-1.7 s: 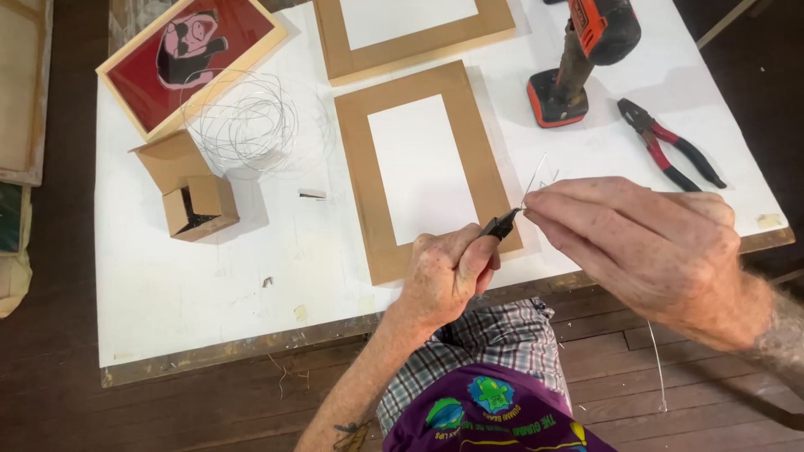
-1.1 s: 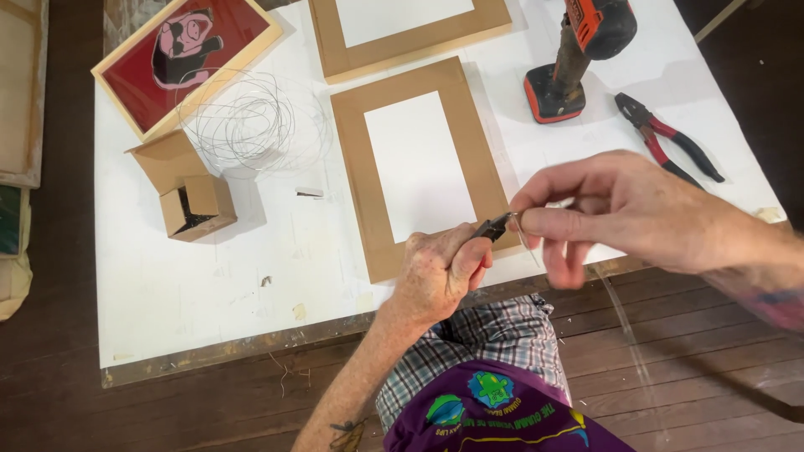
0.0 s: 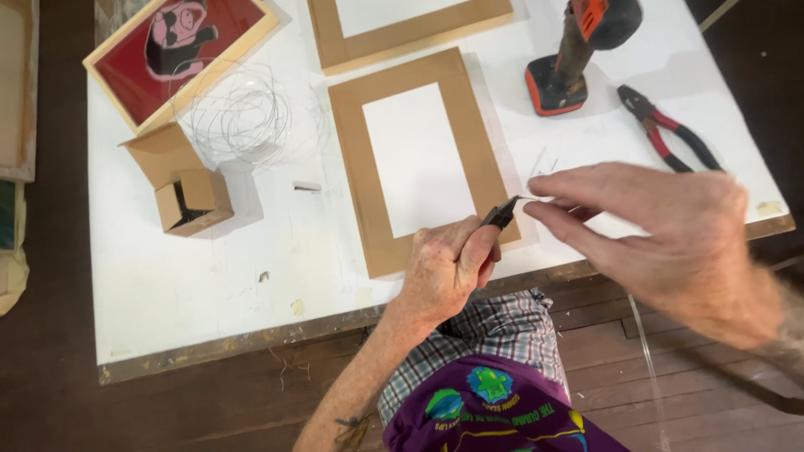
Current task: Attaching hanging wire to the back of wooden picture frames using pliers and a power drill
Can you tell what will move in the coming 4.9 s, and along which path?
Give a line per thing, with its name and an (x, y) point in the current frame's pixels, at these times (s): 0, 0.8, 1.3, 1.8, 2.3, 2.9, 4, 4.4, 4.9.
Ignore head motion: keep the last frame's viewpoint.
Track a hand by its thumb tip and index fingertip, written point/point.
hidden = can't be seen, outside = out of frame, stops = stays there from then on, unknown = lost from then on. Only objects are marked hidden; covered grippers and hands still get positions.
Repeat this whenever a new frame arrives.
small red-handled needle-nose pliers: (498, 218) (502, 224) (506, 231) (502, 223) (499, 221) (500, 238) (514, 262) (521, 254) (507, 235)
short length of hanging wire: (633, 308) (620, 286) (625, 267) (624, 291) (627, 322) (662, 289) (526, 169) (526, 99) (502, 214)
left hand: (490, 228)/(489, 269) (494, 235)/(497, 269) (503, 243)/(495, 274) (491, 237)/(494, 272) (494, 234)/(495, 270) (495, 247)/(495, 277) (461, 252)/(463, 255) (465, 230)/(466, 233) (487, 221)/(483, 217)
right hand: (529, 214)/(541, 182) (540, 214)/(533, 199) (536, 208)/(539, 226) (539, 220)/(548, 186) (535, 213)/(526, 185) (538, 236)/(521, 243) (505, 285)/(515, 307) (508, 269)/(483, 274) (494, 241)/(498, 233)

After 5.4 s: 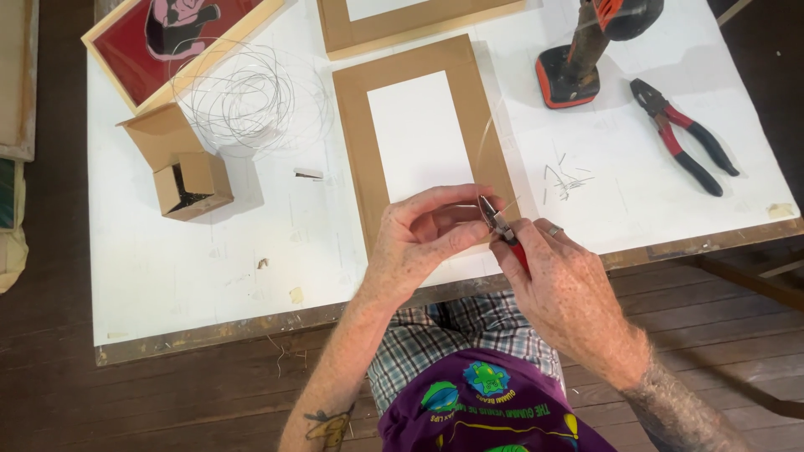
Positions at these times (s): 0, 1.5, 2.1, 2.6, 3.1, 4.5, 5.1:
small red-handled needle-nose pliers: (505, 234) (611, 217) (637, 204) (669, 236) (640, 205) (673, 167) (673, 167)
large red and black pliers: (675, 127) (675, 127) (675, 127) (675, 127) (675, 127) (672, 124) (662, 178)
short length of hanging wire: (490, 188) (500, 189) (525, 212) (458, 177) (528, 134) (566, 143) (718, 174)
left hand: (495, 235)/(493, 190) (515, 196)/(515, 188) (522, 220)/(522, 203) (514, 226)/(514, 209) (545, 227)/(541, 200) (507, 219)/(514, 193) (569, 225)/(575, 211)
right hand: (495, 245)/(506, 249) (506, 234)/(524, 199) (532, 212)/(539, 204) (537, 229)/(552, 223) (528, 222)/(537, 216) (651, 140)/(692, 118) (584, 197)/(606, 170)

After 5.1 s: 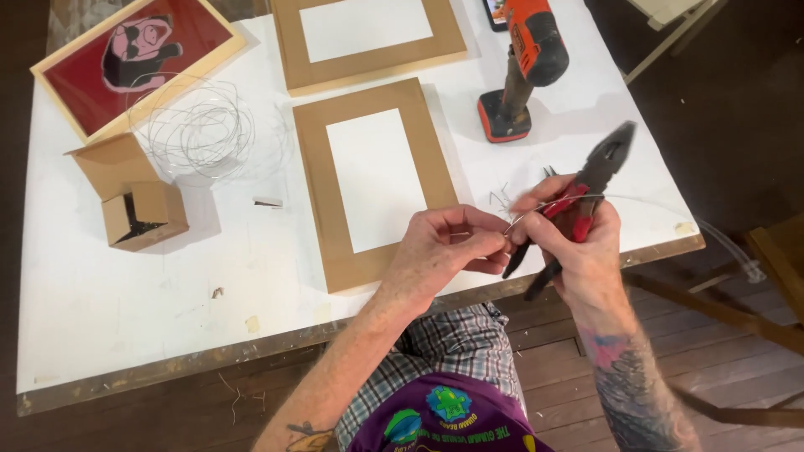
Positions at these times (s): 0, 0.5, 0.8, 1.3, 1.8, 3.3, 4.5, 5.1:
large red and black pliers: (580, 201) (583, 206) (515, 248) (504, 226) (500, 227) (493, 249) (622, 172) (605, 166)
short length of hanging wire: (622, 197) (558, 212) (611, 244) (630, 270) (639, 281) (647, 255) (362, 167) (383, 153)
left hand: (507, 244)/(512, 232) (480, 232)/(479, 224) (480, 227)/(485, 223) (490, 248)/(490, 244) (494, 265)/(491, 262) (495, 287)/(500, 285) (301, 196)/(302, 207) (312, 177)/(317, 175)
right hand: (520, 219)/(537, 196) (522, 215)/(528, 190) (484, 244)/(482, 260) (492, 210)/(486, 193) (488, 212)/(476, 202) (463, 203)/(464, 236) (601, 176)/(635, 197) (529, 120)/(558, 67)

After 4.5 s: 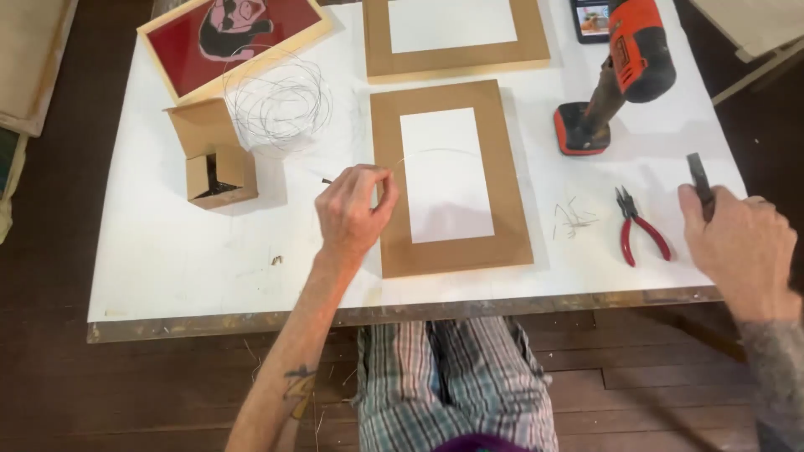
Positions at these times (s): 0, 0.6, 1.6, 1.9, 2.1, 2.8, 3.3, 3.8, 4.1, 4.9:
large red and black pliers: (703, 195) (684, 184) stops
orange and black cordless drill: (618, 78) (618, 78) (578, 310) (581, 291) (580, 290) (570, 220) (565, 210) (566, 214) (562, 200) (416, 291)
left hand: (381, 169)/(383, 178) (383, 155)/(389, 153) (531, 261)/(513, 269) (539, 241)/(515, 250) (540, 232)/(513, 244) (651, 170)/(644, 179) (630, 116)/(624, 150) (620, 121)/(617, 150) (621, 123)/(618, 151) (387, 252)/(371, 233)
right hand: (684, 194)/(719, 221) (617, 126)/(659, 74) (554, 332)/(567, 313) (556, 305)/(570, 301) (556, 303)/(568, 298) (560, 292)/(569, 293) (553, 294)/(559, 296) (562, 313)/(563, 313) (548, 304)/(547, 303) (396, 308)/(412, 294)

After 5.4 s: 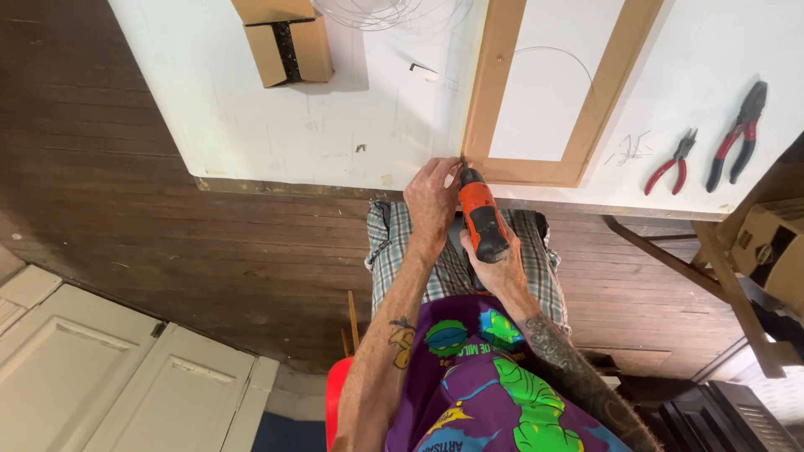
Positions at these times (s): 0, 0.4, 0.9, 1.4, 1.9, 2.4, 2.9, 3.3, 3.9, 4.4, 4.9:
orange and black cordless drill: (482, 220) (481, 221) (479, 217) (492, 212) (489, 207) (484, 209) (479, 211) (466, 276) (524, 328) (780, 100) outside
left hand: (462, 171)/(462, 161) (461, 171)/(464, 161) (460, 170)/(463, 160) (521, 206)/(515, 218) (517, 195)/(522, 210) (508, 198)/(521, 208) (504, 204)/(518, 211) (428, 228)/(436, 211) (417, 259)/(438, 277) (374, 157)/(363, 145) (382, 145)/(377, 150)
right hand: (464, 234)/(478, 212) (465, 234)/(478, 212) (465, 231)/(472, 216) (463, 238)/(475, 209) (472, 231)/(482, 205) (474, 233)/(482, 209) (478, 224)/(484, 200) (465, 284)/(457, 257) (528, 314)/(511, 301) (764, 92)/(791, 75) (756, 72)/outside

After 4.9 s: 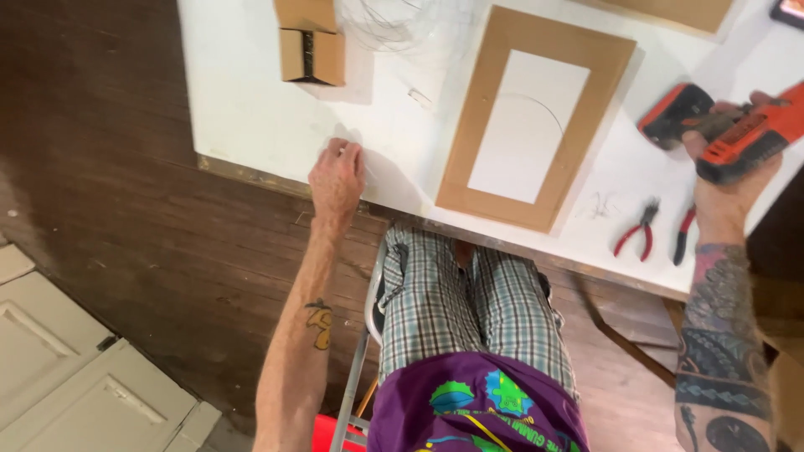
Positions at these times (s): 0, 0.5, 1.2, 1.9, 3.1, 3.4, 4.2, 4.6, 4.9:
orange and black cordless drill: (729, 133) outside (796, 152) (795, 208) (740, 160) stops
small dark clip: hidden hidden hidden (728, 191) hidden hidden (655, 89) stops
left hand: (363, 150)/(358, 156) (367, 156)/(368, 147) (501, 164)/(505, 156) (720, 196)/(722, 188) (657, 78)/(656, 76) (653, 86)/(655, 88) (548, 174)/(553, 163) (422, 188)/(422, 163) (383, 171)/(378, 161)
right hand: (689, 135)/(749, 96) (771, 138)/outside (785, 143)/outside outside (725, 150)/(797, 117) (725, 145)/(778, 123) (558, 197)/(562, 181) (424, 185)/(426, 173) (420, 191)/(425, 181)

